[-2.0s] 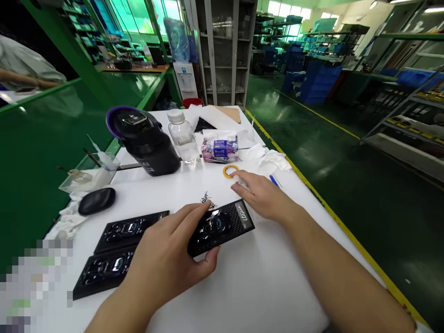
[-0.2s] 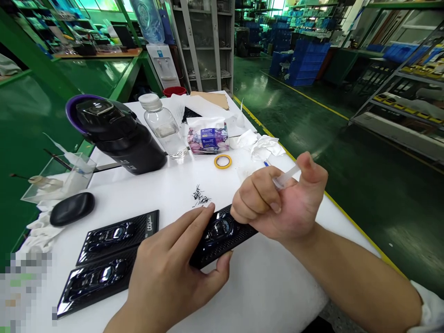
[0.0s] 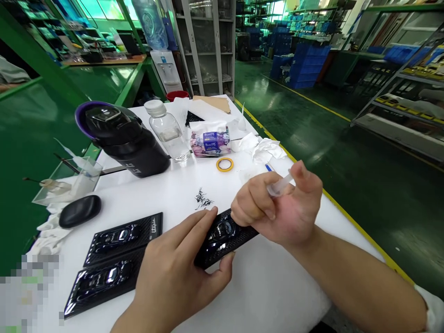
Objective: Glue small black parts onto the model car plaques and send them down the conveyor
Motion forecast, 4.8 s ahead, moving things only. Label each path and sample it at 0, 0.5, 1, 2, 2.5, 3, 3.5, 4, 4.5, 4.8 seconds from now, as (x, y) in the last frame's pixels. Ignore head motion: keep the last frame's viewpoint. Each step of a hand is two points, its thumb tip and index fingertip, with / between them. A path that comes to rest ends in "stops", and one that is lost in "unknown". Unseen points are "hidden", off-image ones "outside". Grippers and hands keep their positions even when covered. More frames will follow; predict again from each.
black model car plaque: (221, 236) (219, 238) (218, 240) (210, 241) (205, 252) stops
clear glue syringe: (274, 190) (255, 174) (255, 172) stops
tiny black part: hidden hidden hidden (181, 210) (199, 218) (204, 233) (205, 229) (200, 230) (203, 242) (163, 240)
left hand: (223, 248)/(219, 211) (210, 248)/(216, 213) (206, 216)/(206, 218) (175, 213)/(183, 208) (194, 225)/(199, 210) (203, 238)/(200, 243) (203, 237)/(201, 246) (190, 235)/(191, 237) (198, 246)/(201, 249) (146, 242)/(150, 244)
right hand: (303, 154)/(277, 218) (248, 155)/(251, 163) (236, 185)/(234, 183) (221, 225)/(209, 210) (205, 222)/(205, 230) (208, 229)/(213, 242) (204, 230)/(218, 240) (206, 222)/(215, 232) (202, 237)/(212, 248) (199, 230)/(197, 236)

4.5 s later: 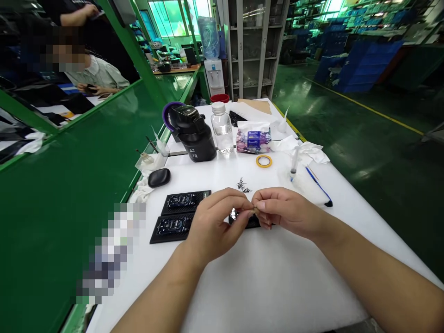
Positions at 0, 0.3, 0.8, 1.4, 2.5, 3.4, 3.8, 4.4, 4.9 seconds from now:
black model car plaque: (185, 202) (185, 202) (181, 206) (181, 229) (147, 312) (153, 298) stops
tiny black part: (253, 208) (231, 196) (131, 245) (118, 318) (124, 317) hidden hidden hidden hidden
left hand: (249, 210)/(253, 212) (220, 195)/(224, 195) (127, 253)/(132, 251) (103, 321)/(111, 320) (111, 324)/(122, 315) (144, 302)/(148, 304) (144, 302)/(148, 306) (149, 290)/(149, 280) (151, 289)/(150, 275)
right hand: (253, 204)/(259, 216) (251, 199)/(245, 205) (205, 213)/(191, 202) (219, 231)/(198, 201) (187, 327)/(168, 304) (180, 319)/(166, 293) (179, 317)/(161, 295) (181, 314)/(159, 296) (182, 311)/(159, 296)

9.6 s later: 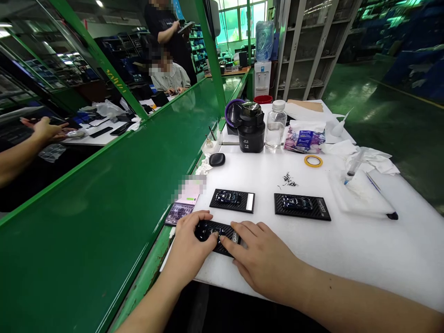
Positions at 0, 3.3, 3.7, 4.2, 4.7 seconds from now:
black model car plaque: (216, 237) (248, 203) (272, 237) stops
left hand: (214, 231)/(212, 218) (265, 220)/(256, 185) (246, 235)/(262, 208) (172, 222)/(171, 207) (181, 201)/(176, 193)
right hand: (236, 258)/(221, 238) (349, 162)/(346, 134) (331, 158)/(339, 137) (330, 157)/(332, 145) (331, 156)/(336, 144)

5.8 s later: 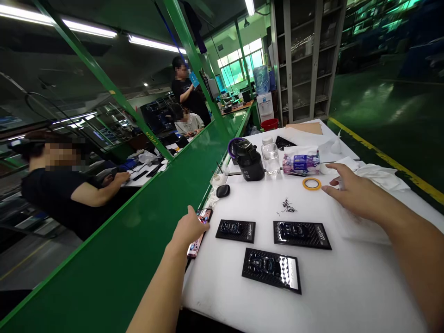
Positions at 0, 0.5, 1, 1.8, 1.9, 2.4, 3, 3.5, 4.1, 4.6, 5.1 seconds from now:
black model car plaque: (271, 269) (271, 269) (287, 244) (296, 218) (295, 219) (295, 219) (295, 219) (293, 219) (293, 219) (300, 231) (307, 260)
clear glue syringe: hidden (347, 183) (327, 179) (353, 191) (353, 192) (352, 191) (352, 191) (350, 190) (349, 191) (362, 164) (356, 171)
left hand: (206, 224)/(190, 207) (236, 245)/(236, 222) (278, 254)/(284, 218) (294, 229)/(291, 196) (295, 229)/(291, 197) (295, 229)/(290, 196) (295, 229)/(289, 196) (296, 229)/(290, 197) (295, 230)/(288, 197) (296, 240)/(301, 204) (299, 266)/(317, 227)
right hand: (323, 185)/(327, 167) (345, 184)/(352, 154) (337, 166)/(331, 153) (354, 164)/(349, 202) (354, 164)/(348, 203) (357, 163)/(349, 203) (354, 163)/(346, 203) (355, 162)/(347, 202) (354, 164)/(347, 201) (364, 154)/(346, 174) (339, 167)/(359, 157)

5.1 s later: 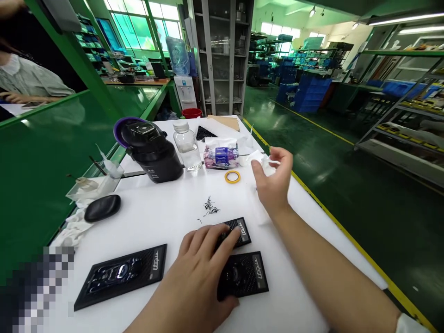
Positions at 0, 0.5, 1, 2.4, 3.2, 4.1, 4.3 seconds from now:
black model car plaque: (232, 277) (218, 270) stops
clear glue syringe: (266, 166) (259, 176) stops
tiny black part: hidden hidden (230, 209) (202, 207) (204, 213) stops
left hand: (225, 289)/(240, 232) (220, 287)/(220, 219) (193, 220)/(200, 222) (200, 210)/(204, 216) (204, 213)/(205, 218) (197, 213)/(201, 219) (198, 215)/(201, 221)
right hand: (255, 164)/(268, 153) (225, 208)/(223, 211) (237, 206)/(234, 207) (200, 210)/(202, 217) (211, 212)/(206, 219) (205, 214)/(208, 217) (206, 214)/(209, 218)

